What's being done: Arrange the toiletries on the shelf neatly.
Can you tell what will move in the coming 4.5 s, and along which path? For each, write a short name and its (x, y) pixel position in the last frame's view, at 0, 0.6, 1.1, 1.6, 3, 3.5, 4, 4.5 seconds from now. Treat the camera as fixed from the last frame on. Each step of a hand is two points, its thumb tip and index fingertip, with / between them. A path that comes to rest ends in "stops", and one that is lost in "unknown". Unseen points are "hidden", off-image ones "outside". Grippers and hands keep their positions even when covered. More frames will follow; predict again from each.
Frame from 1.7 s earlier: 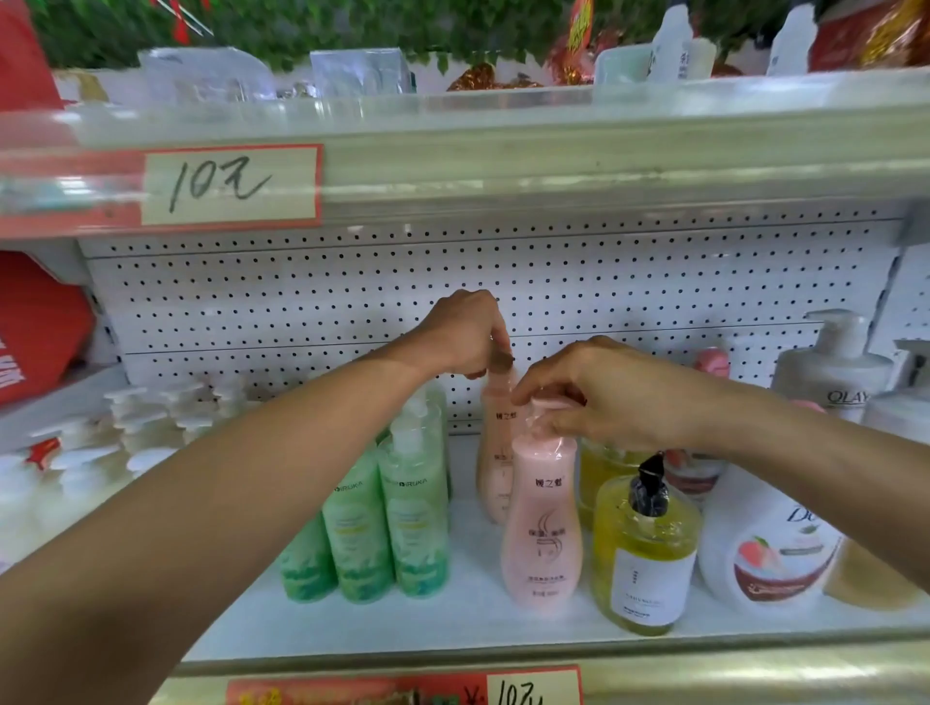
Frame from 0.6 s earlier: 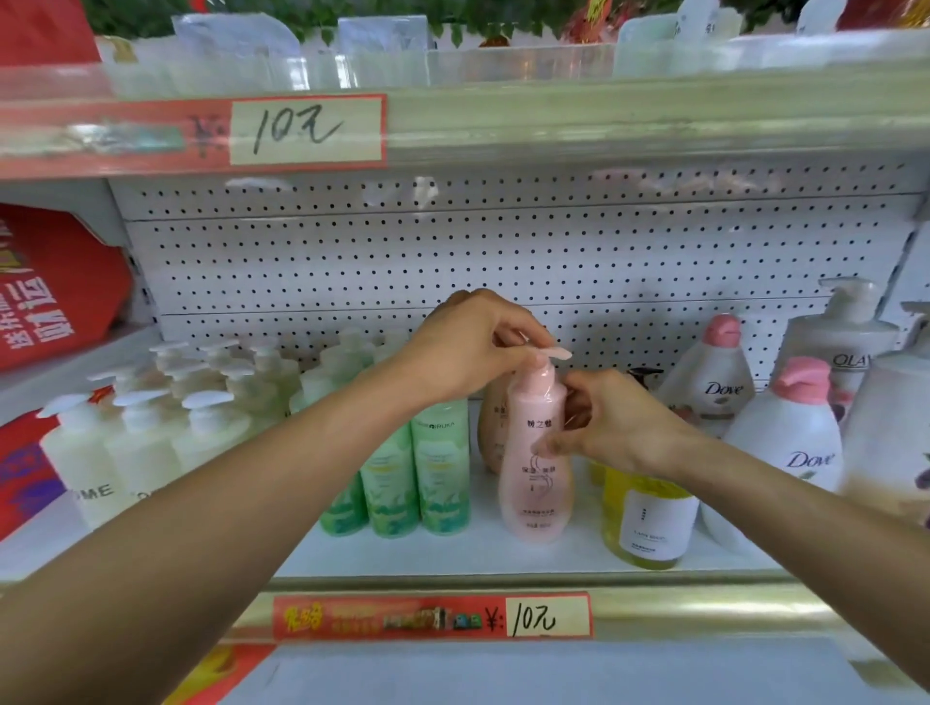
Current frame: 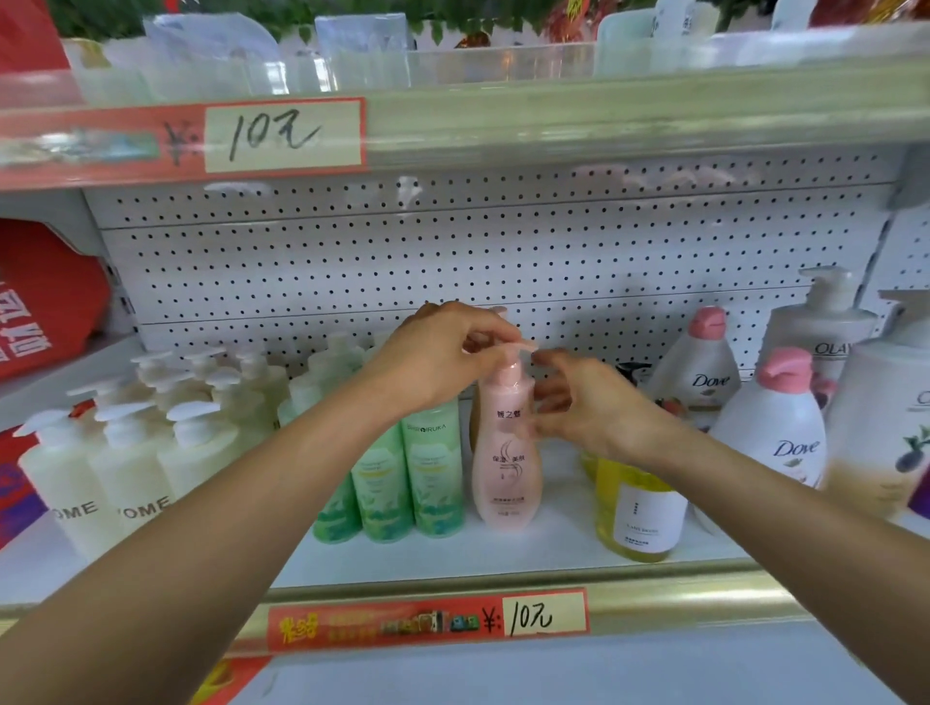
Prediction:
pink pump bottle: (506, 448) (529, 443) stops
yellow bottle with black pump: (641, 504) (639, 492) (637, 495) (639, 496) (599, 478) (599, 474) (599, 474) (609, 475)
yellow bottle with black pump: (593, 458) (616, 406) (601, 414) (570, 428) (559, 396) stops
left hand: (517, 353)/(523, 336) (658, 353)/(643, 337) (617, 377)/(615, 372) (566, 371)/(572, 369) (632, 399)/(619, 400) (616, 452)/(597, 435) (590, 503)/(588, 436) (791, 478)/(732, 391)
right hand: (509, 429)/(521, 369) (646, 487)/(649, 432) (647, 486)/(645, 440) (645, 490)/(645, 436) (609, 478)/(597, 414) (631, 479)/(619, 420) (637, 481)/(627, 408) (834, 461)/(816, 404)

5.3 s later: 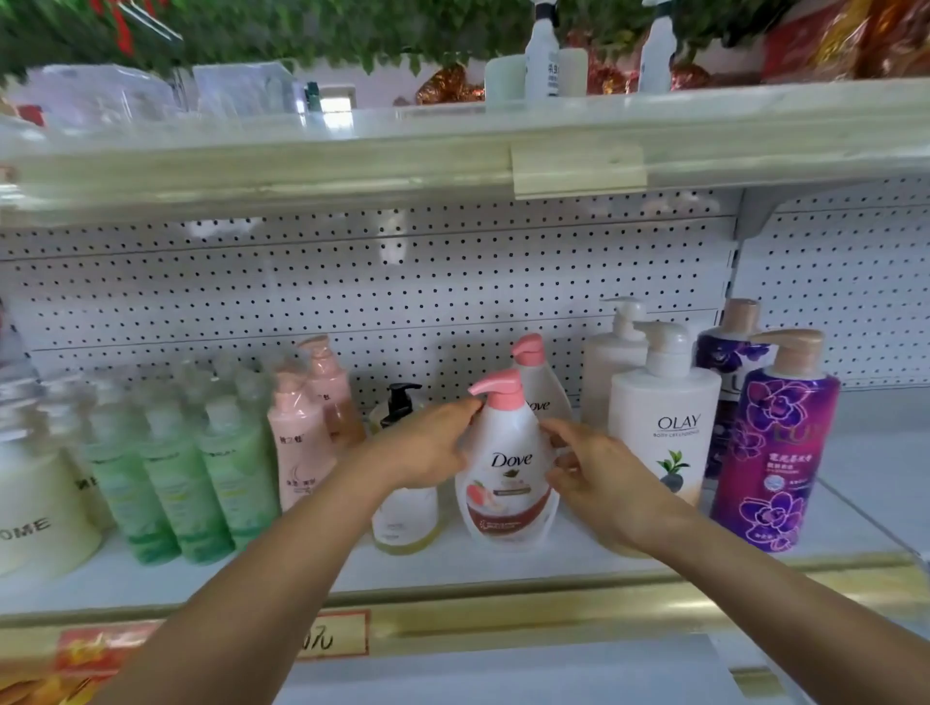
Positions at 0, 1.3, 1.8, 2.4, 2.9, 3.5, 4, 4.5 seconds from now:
white Dove bottle with pink pump: (506, 468) (510, 471) (507, 466) (494, 465) (488, 475) stops
white Dove bottle with pink pump: (541, 395) (475, 404) (508, 400) stops
white and gold Olay pump bottle: (663, 436) (663, 436) (663, 436) (663, 436) (653, 437) (636, 436) stops
white Olay pump bottle: (610, 378) (610, 378) (610, 378) (610, 378) (610, 378) (610, 378) (602, 370) (590, 372)
left hand: (467, 455)/(482, 411) (482, 350)/(480, 353) (517, 391)/(529, 372) (522, 395)/(528, 361) (660, 515)/(626, 435) (648, 380)/(610, 285) (637, 300)/(638, 312) (608, 305)/(621, 306)
right hand: (550, 462)/(533, 419) (511, 446)/(509, 404) (530, 477)/(528, 418) (586, 475)/(582, 431) (669, 513)/(671, 453) (618, 488)/(659, 448) (617, 487)/(649, 433) (617, 486)/(638, 433)

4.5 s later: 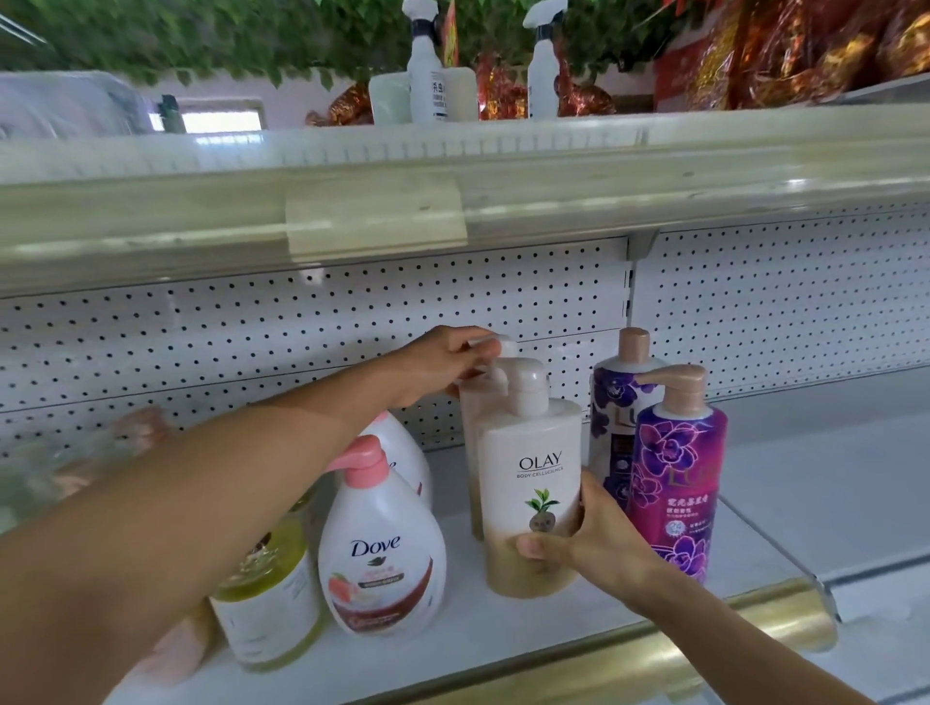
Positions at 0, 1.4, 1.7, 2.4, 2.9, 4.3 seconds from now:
white and gold Olay pump bottle: (530, 487) (498, 481) (497, 485) (507, 507) (518, 506) (518, 506)
white Olay pump bottle: (481, 422) (457, 421) (477, 392) stops
magenta Lux pump bottle: (677, 483) (677, 483) (677, 483) (677, 483) (677, 483) (629, 481)
white and purple Lux bottle: (620, 414) (620, 414) (620, 414) (620, 414) (620, 414) (668, 429)
left hand: (498, 343)/(511, 344) (469, 351)/(483, 340) (474, 393)/(470, 399) (484, 452)/(477, 432) (502, 460)/(477, 422) (691, 562)/(586, 499)
right hand: (515, 553)/(540, 480) (493, 541)/(501, 470) (508, 505)/(514, 468) (516, 522)/(518, 479) (614, 574)/(613, 505) (640, 482)/(644, 436)

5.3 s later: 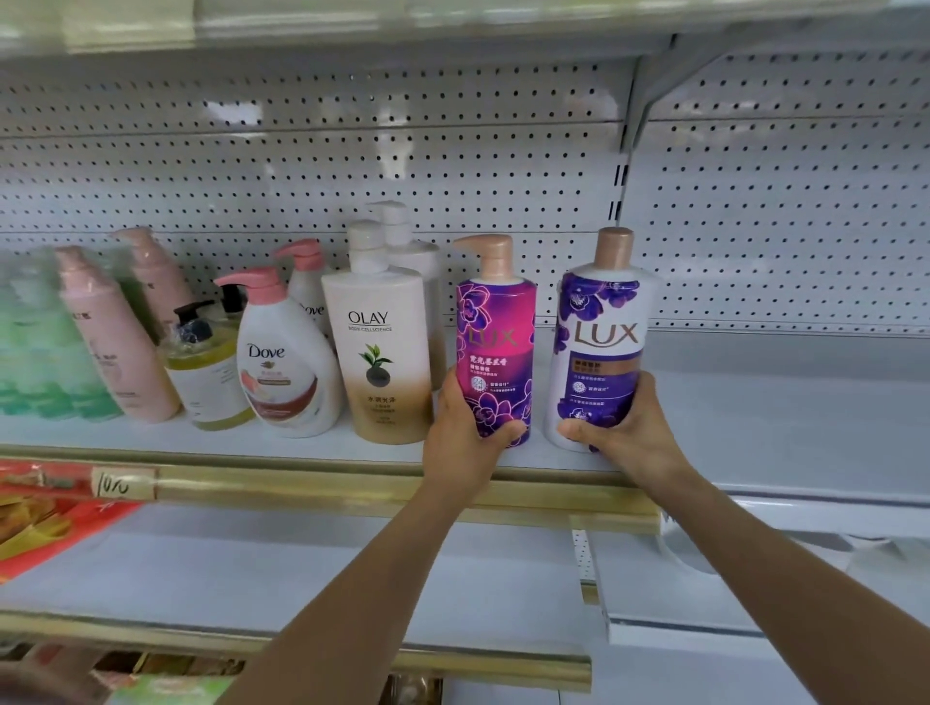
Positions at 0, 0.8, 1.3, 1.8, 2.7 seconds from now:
left hand: (527, 420)/(465, 362) (524, 419)/(467, 374) (411, 424)/(349, 370) (421, 343)/(321, 239) (429, 353)/(351, 261)
right hand: (559, 423)/(607, 373) (566, 419)/(611, 377) (589, 418)/(635, 392) (471, 305)/(526, 203) (467, 324)/(512, 249)

